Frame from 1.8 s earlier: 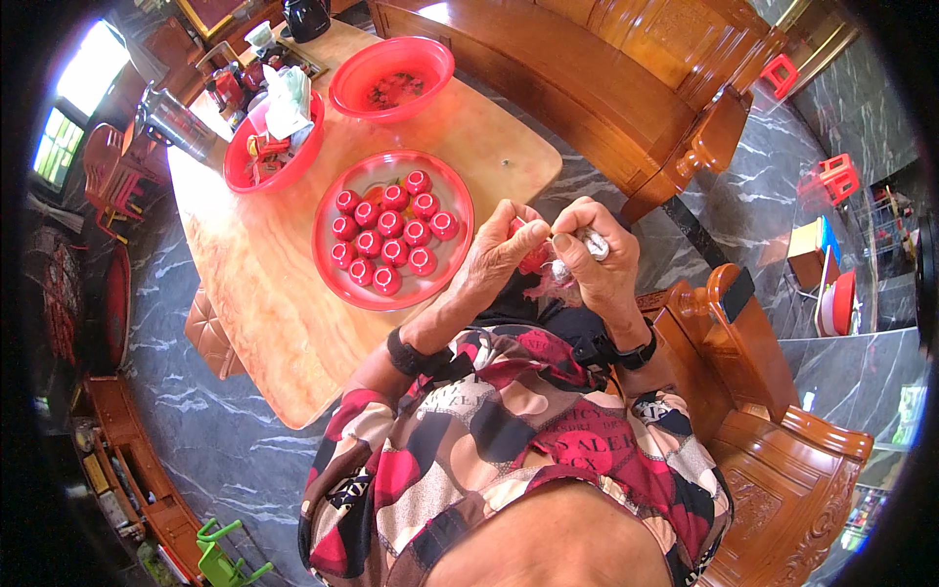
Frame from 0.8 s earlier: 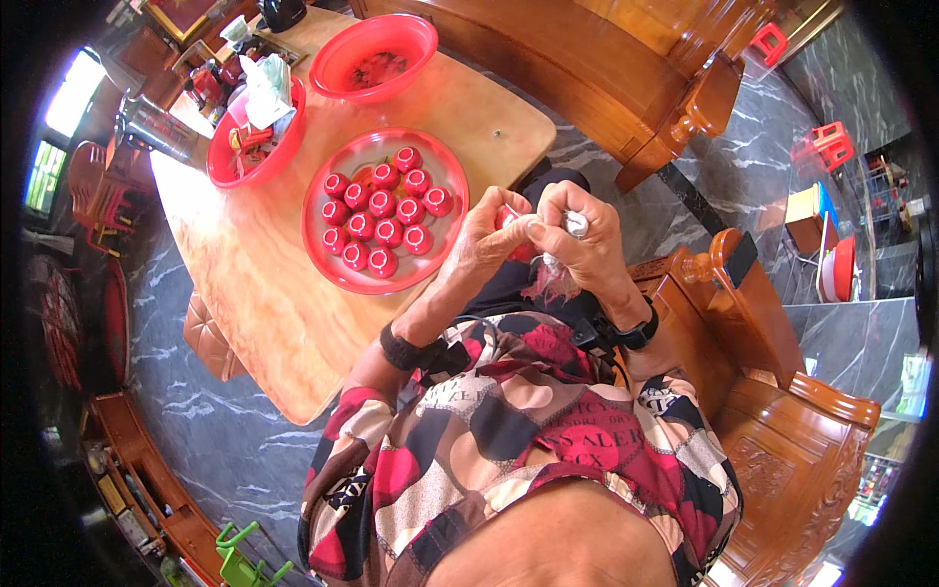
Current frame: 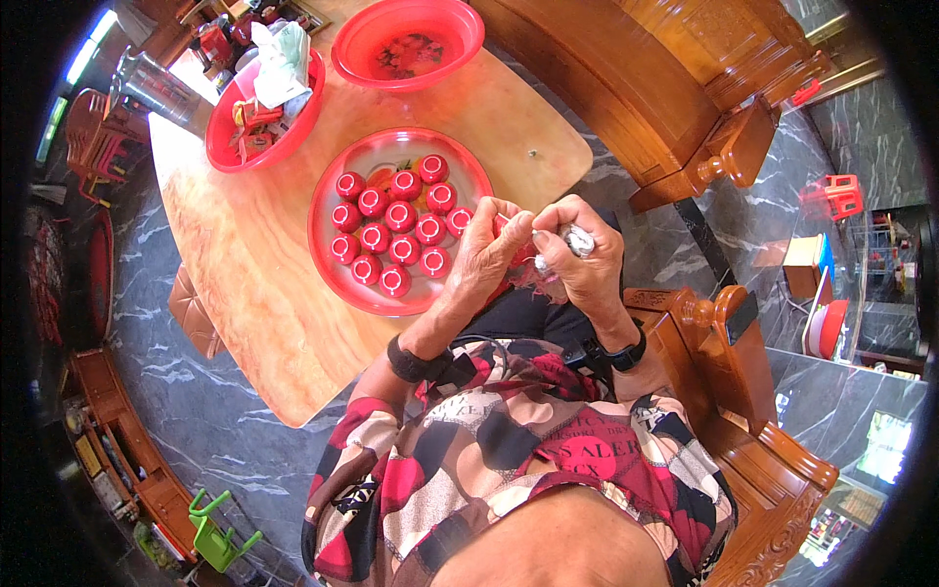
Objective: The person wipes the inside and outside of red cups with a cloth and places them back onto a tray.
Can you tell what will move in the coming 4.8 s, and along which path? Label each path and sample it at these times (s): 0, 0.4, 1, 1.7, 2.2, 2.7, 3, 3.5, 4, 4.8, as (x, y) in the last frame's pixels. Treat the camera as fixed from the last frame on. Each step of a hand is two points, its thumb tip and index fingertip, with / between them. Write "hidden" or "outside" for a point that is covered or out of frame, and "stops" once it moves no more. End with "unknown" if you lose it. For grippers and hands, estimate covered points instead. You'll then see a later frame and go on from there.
small red cup: (512, 241) (507, 225) (508, 220) (529, 178) (524, 175) (548, 184) (554, 188) (567, 192) (560, 198) (571, 205)
white and pink cloth: (559, 258) (552, 235) (561, 226) (586, 218) (600, 215) (579, 186) (586, 203) (597, 207) (587, 217) (622, 199)
left hand: (527, 216)/(517, 220) (518, 206)/(514, 207) (498, 182)/(511, 193) (535, 170)/(522, 158) (501, 156)/(520, 152) (543, 174)/(543, 164) (528, 157)/(551, 173) (571, 187)/(567, 162) (544, 174)/(555, 178) (562, 187)/(574, 199)
right hand: (538, 230)/(541, 224) (525, 214)/(536, 209) (552, 181)/(556, 181) (601, 230)/(599, 211) (617, 209)/(603, 179) (568, 190)/(571, 154) (581, 206)/(580, 176) (583, 213)/(589, 186) (568, 222)/(579, 185) (654, 176)/(629, 165)

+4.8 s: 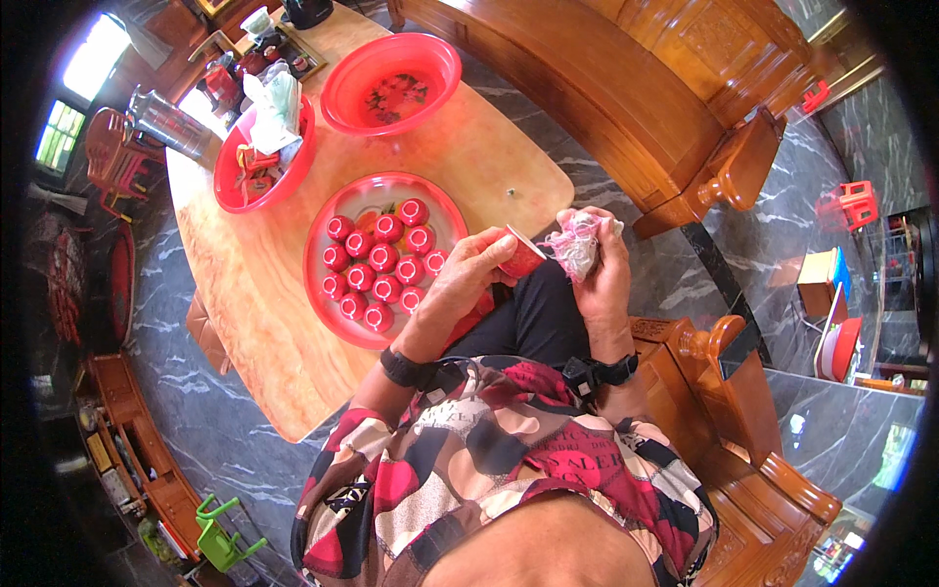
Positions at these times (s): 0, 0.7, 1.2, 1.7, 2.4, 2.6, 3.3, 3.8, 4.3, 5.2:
small red cup: (521, 254) (506, 240) (502, 256) (511, 253) (519, 258) (519, 259) (512, 262) (503, 262) (511, 258) (502, 266)
white and pink cloth: (575, 245) (575, 237) (523, 270) (530, 257) (543, 264) (538, 257) (528, 279) (516, 266) (534, 253) (520, 283)
left hand: (509, 238)/(528, 247) (498, 228)/(510, 236) (502, 230)/(512, 245) (503, 228)/(521, 247) (515, 249)/(529, 249) (507, 246)/(524, 250) (499, 237)/(520, 256) (486, 232)/(520, 252) (501, 245)/(517, 245) (485, 238)/(509, 247)
right hand: (609, 219)/(584, 209) (609, 209)/(577, 192) (517, 289)/(524, 243) (518, 267)/(529, 244) (535, 271)/(539, 254) (533, 261)/(537, 247) (520, 291)/(531, 260) (513, 278)/(522, 244) (528, 254)/(529, 238) (513, 288)/(521, 261)

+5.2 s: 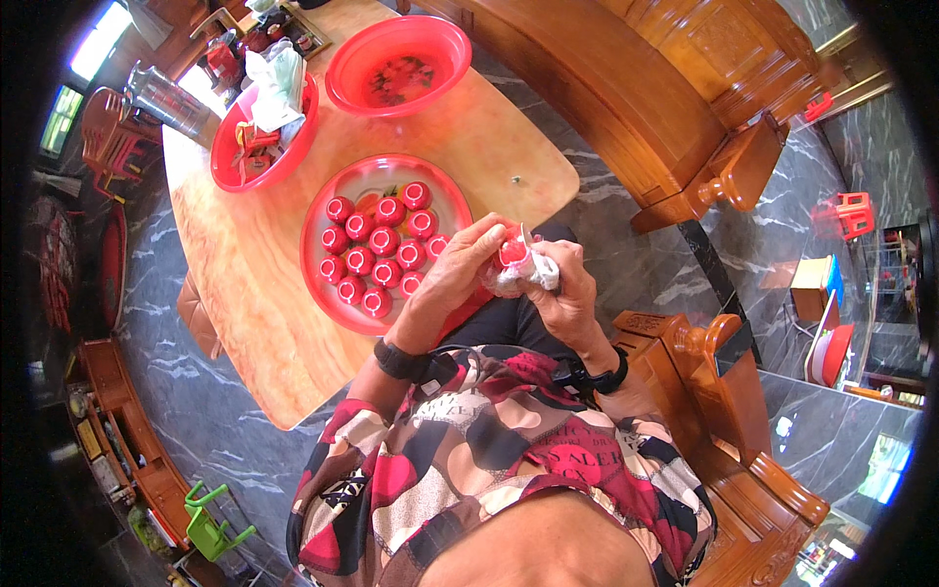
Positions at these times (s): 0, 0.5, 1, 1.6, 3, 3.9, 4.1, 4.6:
small red cup: (514, 252) (521, 239) (513, 256) (509, 244) (498, 245) (491, 251) (498, 269) (522, 260)
white and pink cloth: (531, 270) (546, 249) (539, 273) (543, 244) (514, 246) (532, 247) (513, 259) (537, 247)
left hand: (497, 223)/(520, 233) (505, 240)/(514, 218) (488, 230)/(518, 244) (513, 257)/(508, 220) (478, 223)/(503, 231) (473, 226)/(500, 240) (482, 240)/(504, 253) (517, 282)/(515, 236)
right hand: (523, 276)/(534, 249) (536, 252)/(540, 231) (532, 278)/(537, 248) (535, 247)/(533, 228) (509, 251)/(516, 231) (543, 254)/(553, 220) (519, 264)/(507, 232) (517, 250)/(520, 246)

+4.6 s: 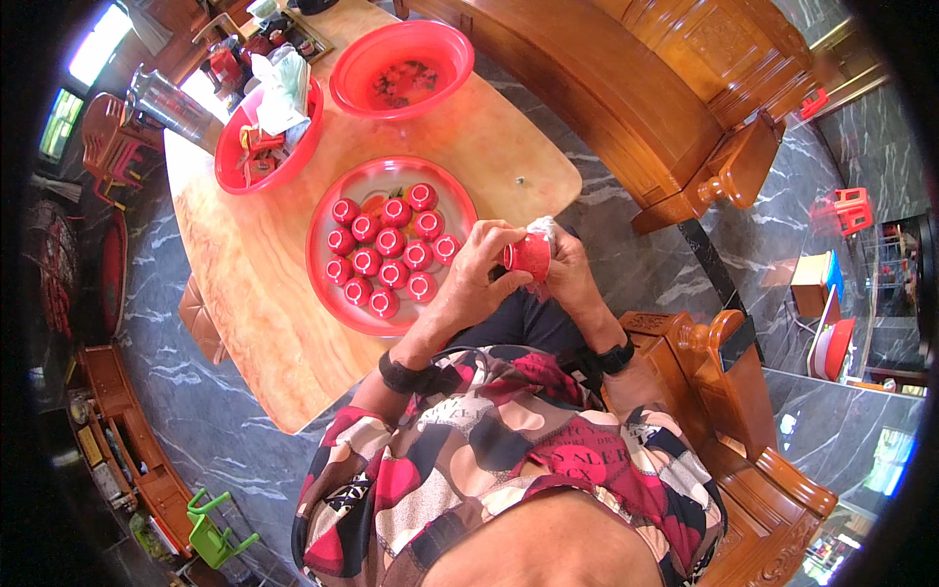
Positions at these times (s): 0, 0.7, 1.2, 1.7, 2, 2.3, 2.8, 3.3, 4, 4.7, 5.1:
small red cup: (528, 257) (510, 270) (515, 258) (530, 255) (528, 256) (514, 270) (512, 253) (524, 249) (508, 270) (528, 257) (534, 258)
white and pink cloth: (543, 244) (529, 258) (535, 240) (538, 260) (551, 243) (537, 253) (536, 235) (533, 289) (521, 262) (545, 244) (555, 243)
left hand: (524, 278)/(522, 233) (501, 241)/(512, 267) (510, 256)/(512, 242) (521, 279)/(526, 233) (505, 245)/(505, 238) (510, 244)/(511, 260) (516, 252)/(509, 238) (522, 269)/(522, 222) (505, 244)/(510, 261) (528, 282)/(522, 230) (522, 266)/(508, 229)
right hand: (524, 247)/(526, 243) (521, 265)/(530, 235) (517, 240)/(527, 227) (522, 245)/(515, 245) (531, 243)/(531, 239) (522, 260)/(533, 237) (517, 237)/(525, 226) (525, 240)/(507, 250) (521, 264)/(526, 231) (525, 247)/(524, 247) (537, 242)/(532, 244)

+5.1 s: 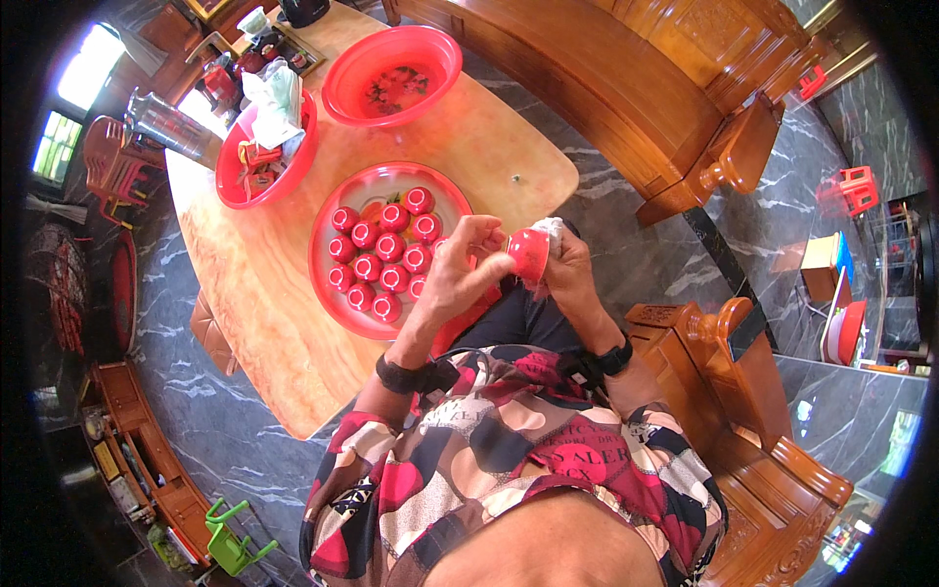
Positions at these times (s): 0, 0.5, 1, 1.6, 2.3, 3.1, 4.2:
small red cup: (528, 255) (507, 276) (512, 250) (509, 252) (509, 262) (523, 254) (518, 260)
white and pink cloth: (549, 239) (521, 260) (536, 237) (536, 246) (528, 244) (545, 244) (539, 241)
left hand: (516, 263)/(500, 227) (504, 254)/(504, 262) (522, 271)/(506, 229) (512, 255)/(502, 232) (507, 253)/(508, 255) (517, 266)/(503, 229) (517, 265)/(516, 249)
right hand: (530, 239)/(527, 241) (517, 262)/(522, 237) (518, 236)/(518, 235) (520, 245)/(519, 242) (519, 251)/(523, 227) (530, 244)/(521, 248) (522, 243)/(527, 230)

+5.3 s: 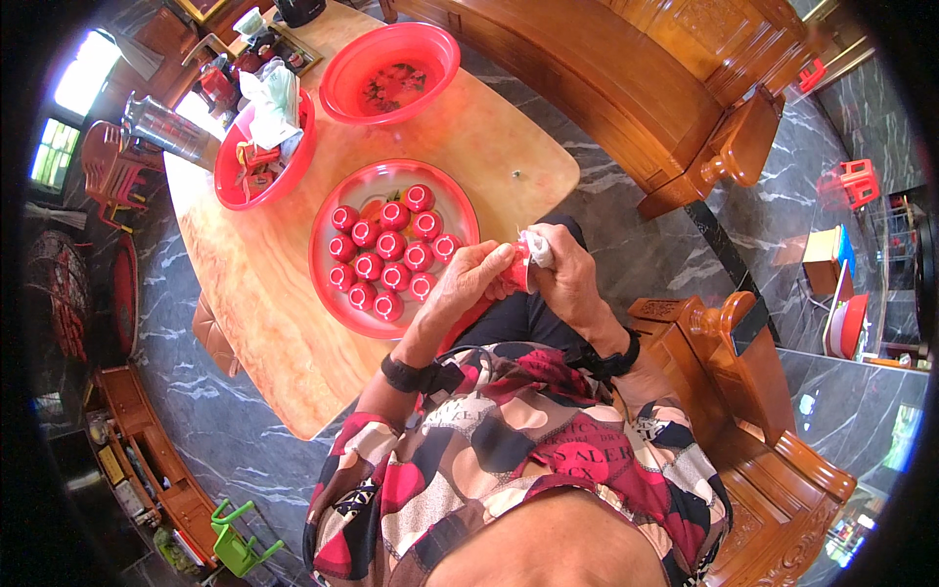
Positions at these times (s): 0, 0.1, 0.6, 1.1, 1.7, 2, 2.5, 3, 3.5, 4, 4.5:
white and pink cloth: (537, 251) (530, 257) (543, 242) (548, 243) (525, 261) (526, 255) (543, 245) (544, 244) (522, 270) (548, 248) (545, 250)
left hand: (509, 248)/(516, 269) (506, 249)/(516, 274) (530, 278)/(518, 242) (516, 270)/(505, 238) (502, 242)/(512, 270) (503, 242)/(513, 257) (524, 278)/(517, 237) (514, 256)/(509, 243) (502, 249)/(509, 271) (527, 287)/(519, 245) (515, 271)/(500, 243)
right hand: (529, 255)/(533, 231) (530, 258)/(529, 232) (522, 246)/(522, 241) (527, 247)/(524, 251) (524, 266)/(525, 236) (524, 262)/(523, 233) (518, 252)/(522, 247) (524, 246)/(527, 243) (525, 269)/(518, 241) (524, 257)/(527, 248) (524, 256)/(523, 253)

